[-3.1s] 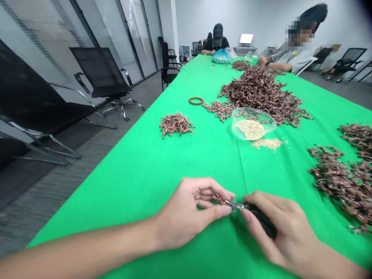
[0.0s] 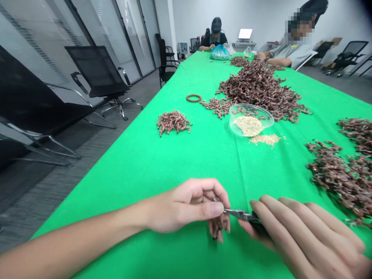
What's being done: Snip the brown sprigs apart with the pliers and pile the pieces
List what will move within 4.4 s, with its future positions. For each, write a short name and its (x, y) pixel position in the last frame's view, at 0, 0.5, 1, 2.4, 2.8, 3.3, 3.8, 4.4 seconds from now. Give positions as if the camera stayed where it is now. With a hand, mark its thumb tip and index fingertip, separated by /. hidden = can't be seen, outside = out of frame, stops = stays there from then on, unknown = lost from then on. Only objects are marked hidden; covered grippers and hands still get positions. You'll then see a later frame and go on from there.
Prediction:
black-handled pliers: (251, 219) (252, 218) (253, 215) (258, 222) (258, 223) (255, 223) (254, 220) (258, 221)
brown sprig: (219, 220) (218, 216) (221, 196) (225, 202) (226, 202) (224, 202) (224, 200) (223, 203)
left hand: (231, 209)/(230, 214) (231, 205)/(228, 209) (232, 212)/(227, 202) (230, 220)/(230, 213) (231, 220)/(231, 217) (232, 220)/(231, 219) (232, 218)/(231, 215) (229, 219)/(231, 213)
right hand: (252, 218)/(248, 214) (252, 222)/(251, 221) (248, 209)/(254, 205) (249, 217)/(255, 211) (252, 219)/(252, 213) (260, 229)/(253, 219) (259, 222)/(256, 214) (244, 217)/(242, 222)

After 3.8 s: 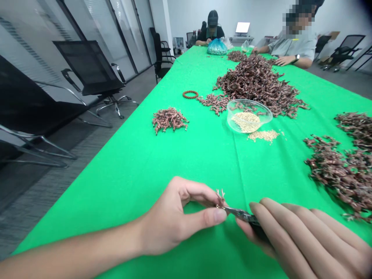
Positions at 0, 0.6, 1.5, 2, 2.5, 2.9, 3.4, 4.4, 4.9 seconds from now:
black-handled pliers: (252, 220) (257, 222) (253, 220) (253, 221) (253, 222) (257, 220) (257, 215) (254, 215) (257, 213)
left hand: (229, 220)/(229, 215) (227, 220)/(229, 213) (228, 215)/(225, 216) (227, 216)/(225, 217) (228, 219)/(225, 216) (229, 218)/(229, 214) (229, 214)/(229, 208) (226, 217)/(226, 202) (226, 211)/(224, 200)
right hand: (258, 222)/(255, 214) (242, 218)/(240, 222) (246, 220)/(252, 212) unknown

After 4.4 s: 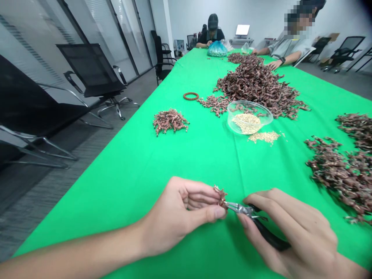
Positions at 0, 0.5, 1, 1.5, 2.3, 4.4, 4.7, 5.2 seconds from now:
black-handled pliers: (256, 217) (259, 214) (256, 212) (253, 210) (254, 215) (255, 201) (254, 200) (262, 208)
brown sprig: (221, 198) (220, 195) (218, 195) (221, 196) (220, 200) (216, 199) (196, 166) (198, 171)
left hand: (228, 219)/(227, 203) (228, 212)/(226, 202) (228, 209)/(227, 203) (229, 216)/(235, 197) (231, 219)/(233, 210) (229, 214)/(231, 203) (202, 174)/(206, 173) (203, 178)/(206, 176)
right hand: (247, 215)/(249, 205) (248, 212)/(247, 207) (244, 213)/(244, 206) (242, 212)/(242, 206) (243, 216)/(243, 211) (254, 201)/(248, 211) (253, 202)/(246, 211) (247, 205)/(243, 212)

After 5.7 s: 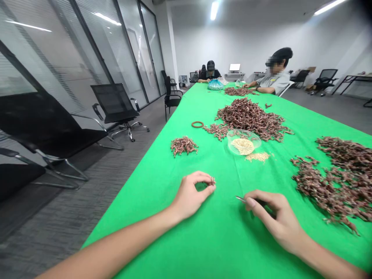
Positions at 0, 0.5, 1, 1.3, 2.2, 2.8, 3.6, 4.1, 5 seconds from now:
black-handled pliers: (259, 206) (253, 210) (252, 218) (251, 218) (252, 224) (260, 238) (263, 214) (256, 198) (254, 201)
brown sprig: (212, 183) (211, 182) (189, 154) (178, 150) hidden hidden hidden hidden hidden
brown sprig: hidden hidden hidden hidden hidden hidden (233, 172) (219, 186) (222, 186)
left hand: (215, 187)/(217, 186) (214, 187)/(216, 186) (195, 161)/(194, 160) (184, 153)/(180, 150) (273, 177)/(275, 173) (329, 184)/(312, 182) (234, 168)/(227, 170) (231, 192)/(227, 179) (230, 193)/(224, 187)
right hand: (246, 203)/(244, 210) (243, 211)/(240, 213) (245, 218)/(240, 218) (245, 220)/(241, 220) (253, 231)/(244, 224) (275, 239)/(252, 236) (262, 218)/(253, 211) (248, 198)/(246, 199) (247, 203)/(245, 198)

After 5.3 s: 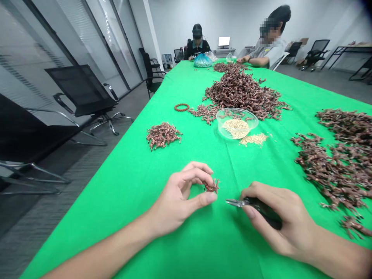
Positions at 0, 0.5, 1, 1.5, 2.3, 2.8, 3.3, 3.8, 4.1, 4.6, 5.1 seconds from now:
black-handled pliers: (255, 207) (259, 209) (258, 220) (256, 223) (262, 221) (255, 221) (255, 223) (256, 224) (259, 222) (262, 218) (258, 218)
brown sprig: (212, 187) (221, 195) (222, 208) (222, 210) (220, 205) (219, 206) (219, 208) (220, 208) (220, 207) (220, 206) (218, 200)
left hand: (218, 198)/(215, 193) (226, 209)/(224, 202) (233, 226)/(228, 218) (234, 228)/(222, 220) (231, 223)/(229, 211) (232, 225)/(231, 220) (234, 228)/(236, 227) (233, 227)/(242, 216) (234, 226)/(241, 218) (232, 225)/(231, 218) (227, 211)/(227, 203)
right hand: (245, 211)/(242, 205) (251, 216)/(247, 213) (250, 227)/(246, 208) (248, 226)/(246, 211) (253, 222)/(252, 210) (245, 218)/(251, 206) (246, 220)/(253, 213) (247, 223)/(245, 219) (246, 225)/(248, 228) (250, 217)/(249, 219) (252, 217)/(248, 210)

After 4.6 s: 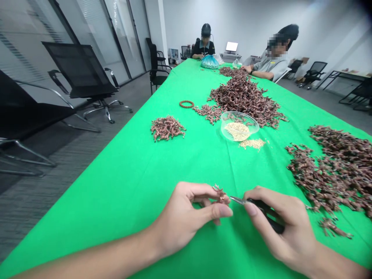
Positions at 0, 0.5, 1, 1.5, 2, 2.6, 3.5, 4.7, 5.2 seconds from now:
black-handled pliers: (258, 208) (255, 208) (256, 196) (255, 197) (255, 200) (251, 202) (246, 202) (230, 235) (230, 241)
brown sprig: (222, 196) (221, 190) (216, 183) (197, 166) (187, 154) (157, 137) (152, 134) hidden hidden
left hand: (232, 212)/(230, 207) (229, 200)/(228, 195) (221, 186)/(226, 186) (198, 166)/(204, 168) (189, 152)/(191, 157) (169, 138)/(164, 138) (163, 135)/(161, 130) (296, 175)/(297, 169) (324, 174)/(305, 166)
right hand: (247, 208)/(246, 210) (249, 208)/(247, 201) (245, 194)/(243, 195) (243, 197)/(241, 198) (241, 200)/(238, 201) (240, 204)/(237, 205) (237, 202)/(235, 205) (231, 240)/(234, 235) (230, 251)/(235, 241)

